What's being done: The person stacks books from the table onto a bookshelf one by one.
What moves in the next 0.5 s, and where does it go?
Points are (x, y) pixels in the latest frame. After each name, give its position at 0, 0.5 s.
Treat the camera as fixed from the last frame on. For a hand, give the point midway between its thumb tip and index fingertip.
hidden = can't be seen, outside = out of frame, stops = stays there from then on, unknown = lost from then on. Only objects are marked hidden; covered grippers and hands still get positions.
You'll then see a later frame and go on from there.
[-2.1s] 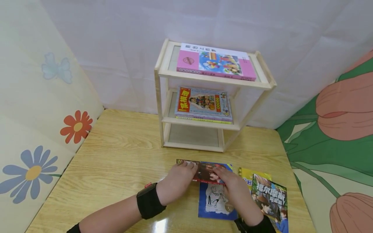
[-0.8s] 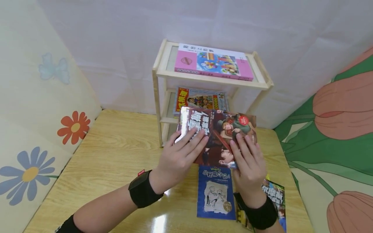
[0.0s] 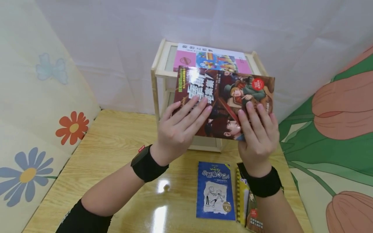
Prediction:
dark red illustrated book: (223, 104) (218, 87)
left hand: (199, 111) (198, 92)
right hand: (237, 116) (234, 95)

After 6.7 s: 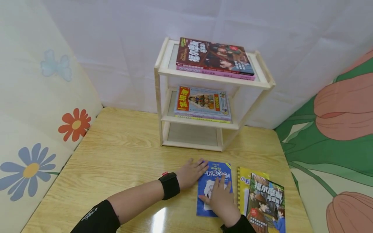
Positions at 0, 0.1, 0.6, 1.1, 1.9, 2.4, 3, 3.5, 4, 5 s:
blue diary book: (215, 189) (215, 189) (215, 188) (216, 188) (214, 188) (210, 179) (203, 177) (202, 176) (201, 175) (208, 151)
left hand: (199, 173) (199, 174) (199, 176) (197, 177) (202, 180) (194, 176) (188, 181) (186, 177) (186, 174) (191, 156)
right hand: (203, 189) (203, 191) (200, 192) (200, 193) (201, 195) (207, 195) (213, 187) (212, 186) (212, 182) (221, 161)

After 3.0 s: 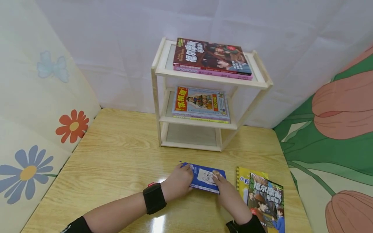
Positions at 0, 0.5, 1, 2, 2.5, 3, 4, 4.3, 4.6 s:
blue diary book: (202, 177) (200, 177) (200, 175) (205, 151) (208, 136) (206, 123) (202, 116) (203, 115) (201, 112)
left hand: (187, 181) (184, 178) (185, 175) (189, 157) (191, 144) (189, 129) (189, 123) (192, 126) (192, 121)
right hand: (212, 187) (211, 186) (211, 183) (219, 161) (220, 147) (217, 131) (212, 124) (208, 127) (207, 122)

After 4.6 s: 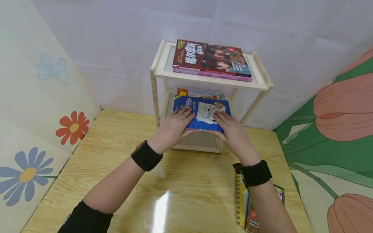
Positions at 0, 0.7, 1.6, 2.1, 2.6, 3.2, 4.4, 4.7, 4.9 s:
blue diary book: (201, 114) (200, 103) stops
left hand: (191, 123) (190, 110) (190, 109) (185, 103) (178, 101) (178, 104) (170, 100) stops
right hand: (206, 123) (204, 111) (205, 109) (208, 106) (215, 107) (216, 108) (224, 104) stops

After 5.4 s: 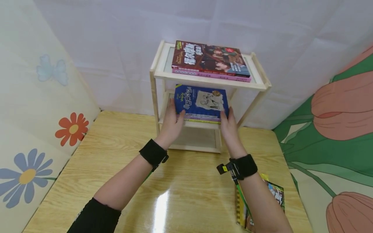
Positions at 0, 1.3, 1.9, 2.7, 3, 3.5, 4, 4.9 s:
green multicolored illustrated book: (266, 206) (266, 206) (265, 205) (240, 198) (233, 195) (227, 184) (218, 181) (213, 161)
left hand: (172, 103) (221, 192) (220, 198) (217, 188) (215, 189) (209, 182) (203, 184) (197, 161)
right hand: (223, 107) (232, 182) (247, 196) (224, 191) (218, 190) (220, 199) (225, 194) (228, 171)

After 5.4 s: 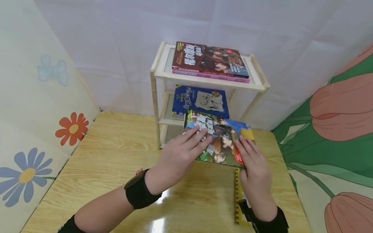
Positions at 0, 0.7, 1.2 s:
green multicolored illustrated book: (218, 139) (225, 102) (221, 70)
left hand: (200, 142) (201, 112) (197, 76)
right hand: (241, 152) (251, 119) (246, 83)

